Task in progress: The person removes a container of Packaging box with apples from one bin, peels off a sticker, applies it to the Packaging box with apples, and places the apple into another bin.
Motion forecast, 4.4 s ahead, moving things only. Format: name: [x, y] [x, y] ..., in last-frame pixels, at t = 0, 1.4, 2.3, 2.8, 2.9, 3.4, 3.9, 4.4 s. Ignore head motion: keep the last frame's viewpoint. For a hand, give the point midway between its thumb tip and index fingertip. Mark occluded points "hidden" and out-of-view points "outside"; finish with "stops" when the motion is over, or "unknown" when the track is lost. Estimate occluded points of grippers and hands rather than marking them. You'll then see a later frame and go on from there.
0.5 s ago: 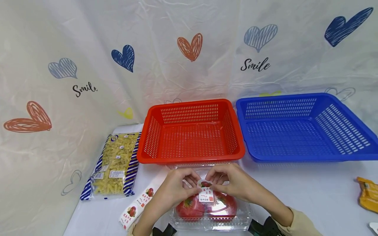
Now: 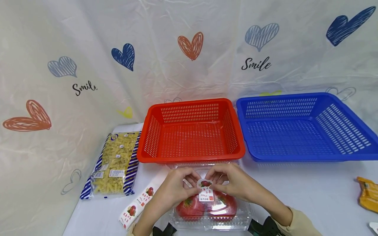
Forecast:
left hand: [206, 188] [203, 184] [207, 190] [207, 199] [206, 200] [206, 206] [196, 193] [176, 175]
right hand: [213, 186] [218, 184] [215, 187] [215, 198] [215, 200] [217, 206] [225, 192] [245, 173]

